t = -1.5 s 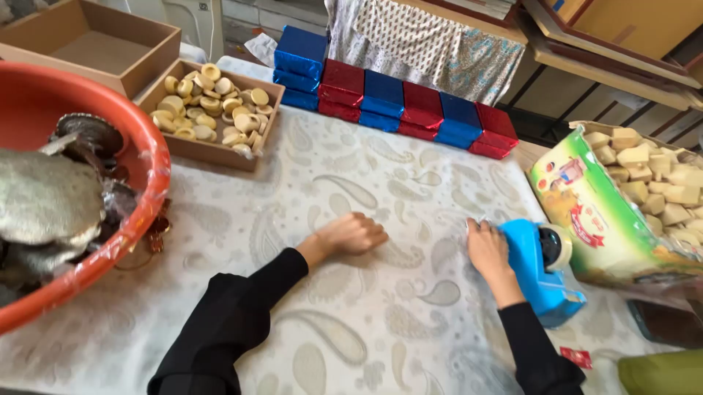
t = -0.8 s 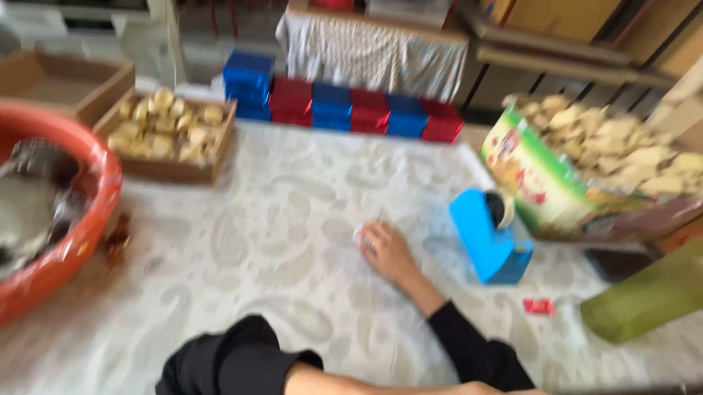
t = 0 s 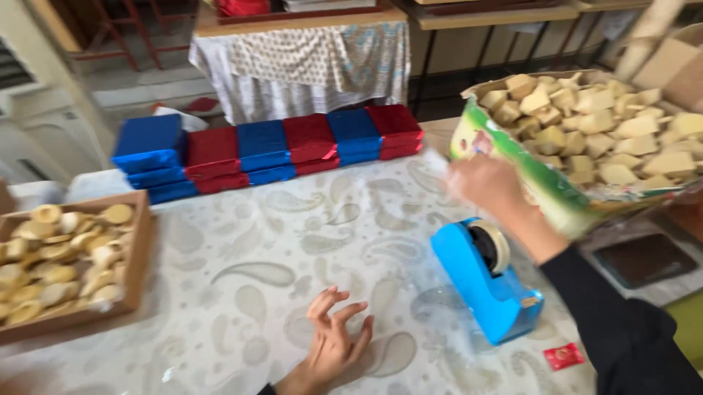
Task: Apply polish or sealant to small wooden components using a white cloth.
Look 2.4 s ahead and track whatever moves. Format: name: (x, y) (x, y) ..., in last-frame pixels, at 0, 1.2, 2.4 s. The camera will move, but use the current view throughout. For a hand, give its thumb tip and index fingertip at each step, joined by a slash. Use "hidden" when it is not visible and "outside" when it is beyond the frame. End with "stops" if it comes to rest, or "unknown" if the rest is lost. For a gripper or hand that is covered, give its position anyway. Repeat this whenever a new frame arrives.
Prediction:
left hand: (367, 317)/(356, 304) (344, 261)/(364, 264) (197, 233)/(160, 186)
right hand: (449, 177)/(462, 173) (548, 150)/(539, 147) (531, 118)/(545, 91)

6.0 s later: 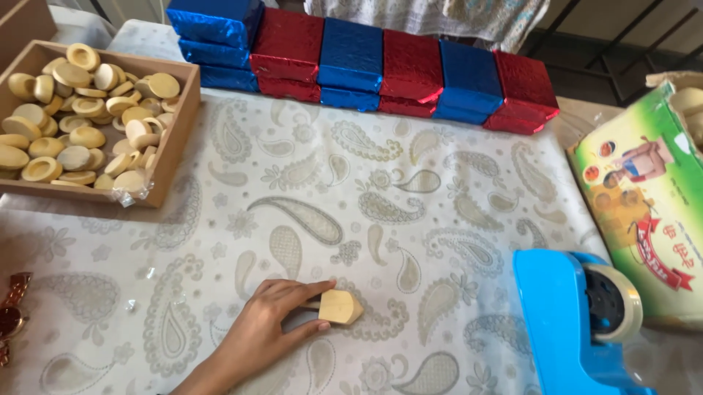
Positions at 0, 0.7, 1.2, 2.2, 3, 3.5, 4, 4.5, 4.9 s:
white cloth: hidden hidden hidden (341, 371) outside outside (364, 365) (357, 379) (366, 363)
wooden spinning top: (339, 307) (342, 303) (333, 309) (343, 283) stops
wooden spinning top: hidden hidden hidden (319, 359) outside outside (348, 386) outside outside
left hand: (326, 328)/(330, 282) (323, 338)/(329, 292) (308, 356)/(312, 311) (328, 375)/(327, 350) (323, 390)/(319, 383) (328, 383)/(317, 371) (329, 392)/(321, 380) outside/(326, 382) outside/(328, 388)

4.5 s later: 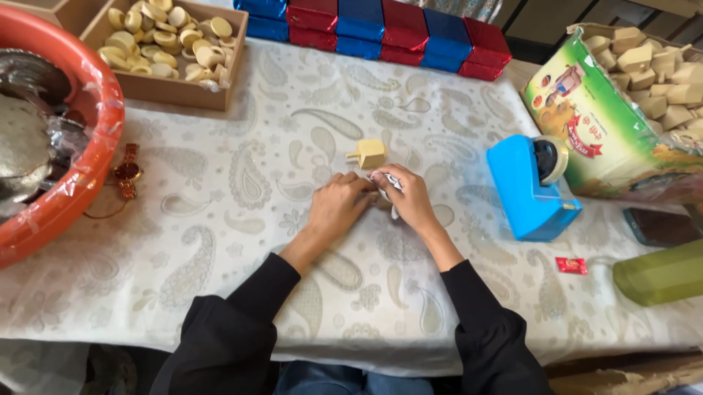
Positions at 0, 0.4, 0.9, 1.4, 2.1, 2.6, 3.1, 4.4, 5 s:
white cloth: (389, 185) (392, 187) (400, 179) (402, 187) (391, 201) (397, 189) (394, 192) (395, 194) (378, 196)
right hand: (375, 176)/(373, 174) (391, 178)/(382, 174) (402, 164)/(398, 157) (394, 174)/(390, 165) (375, 197)/(372, 182) (373, 185)/(394, 188) (373, 185)/(378, 188) (379, 186)/(377, 187) (370, 193)/(371, 182)

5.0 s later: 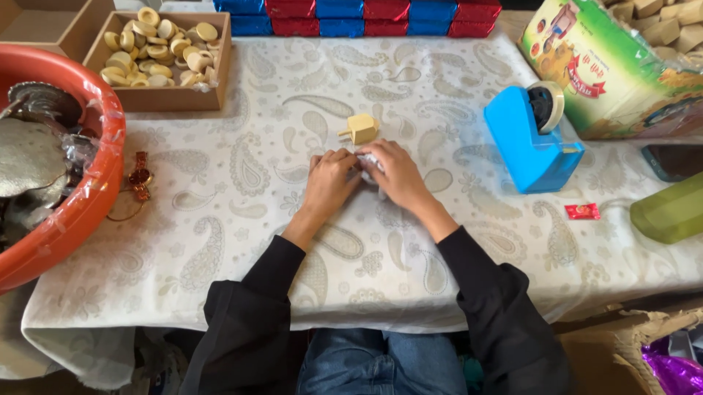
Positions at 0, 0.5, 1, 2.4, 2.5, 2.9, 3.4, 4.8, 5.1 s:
white cloth: (370, 163) (400, 147) (403, 136) (395, 148) (374, 173) (396, 140) (385, 150) (388, 165) (392, 162)
wooden spinning top: (368, 176) (380, 168) (381, 161) (376, 166) (367, 170) (381, 168) (381, 170) (380, 164) (382, 163)
left hand: (360, 175)/(357, 165) (365, 172)/(361, 169) (364, 169)/(360, 169) (360, 169)/(358, 161) (362, 174)/(359, 167) (369, 176)/(361, 170) (368, 176)/(361, 173) (652, 375)/outside (552, 295)/(571, 296)
right hand: (361, 161)/(361, 151) (405, 133)/(412, 128) (402, 125)/(417, 116) (402, 132)/(398, 125) (368, 158)/(362, 148) (393, 135)/(391, 128) (380, 140)/(373, 135) (385, 150)/(379, 143) (386, 148)/(379, 142)

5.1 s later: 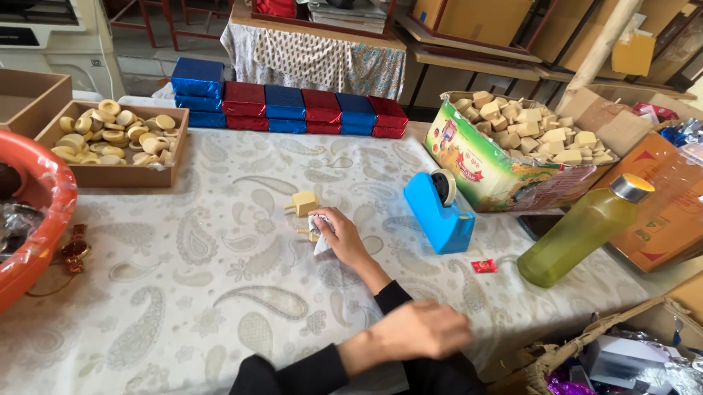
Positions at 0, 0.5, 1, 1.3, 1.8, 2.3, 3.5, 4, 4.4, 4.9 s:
white cloth: (322, 233) (315, 230) (317, 226) (320, 231) (317, 235) (324, 225) (321, 225) (313, 232) (337, 217) (333, 218)
left hand: (457, 340)/(471, 338) (498, 326)/(505, 326) (343, 162)/(367, 140) (321, 123)/(346, 99) (306, 230)/(299, 221) (297, 234)/(295, 231) (303, 232)/(300, 232) (304, 235)/(301, 231) (303, 234)/(299, 230) (303, 231)/(297, 234)
right hand: (316, 220)/(311, 216) (312, 218)/(308, 212) (312, 216)/(308, 207) (318, 215)/(312, 210) (313, 222)/(307, 214) (323, 215)/(321, 207) (317, 215)/(313, 211) (315, 219)/(311, 211) (331, 209)/(325, 203) (334, 210)/(328, 203)

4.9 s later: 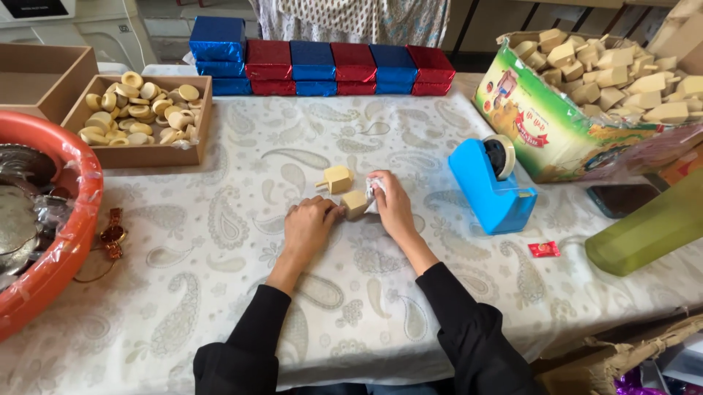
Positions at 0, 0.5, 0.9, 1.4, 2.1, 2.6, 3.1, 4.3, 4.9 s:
white cloth: (373, 194) (388, 208) (348, 203) (360, 197) (344, 206) (351, 209) (372, 194) (361, 195) (368, 191)
wooden spinning top: (355, 203) (348, 198) (345, 211) (356, 212) (342, 215) (348, 220) (354, 208) stops
right hand: (374, 186)/(368, 178) (380, 222)/(381, 188) (351, 203)/(345, 189) (365, 188)/(358, 178) (352, 196)/(344, 187) (357, 198)/(353, 190) (370, 185)/(366, 179) (359, 192)/(351, 182) (362, 190)/(357, 175)

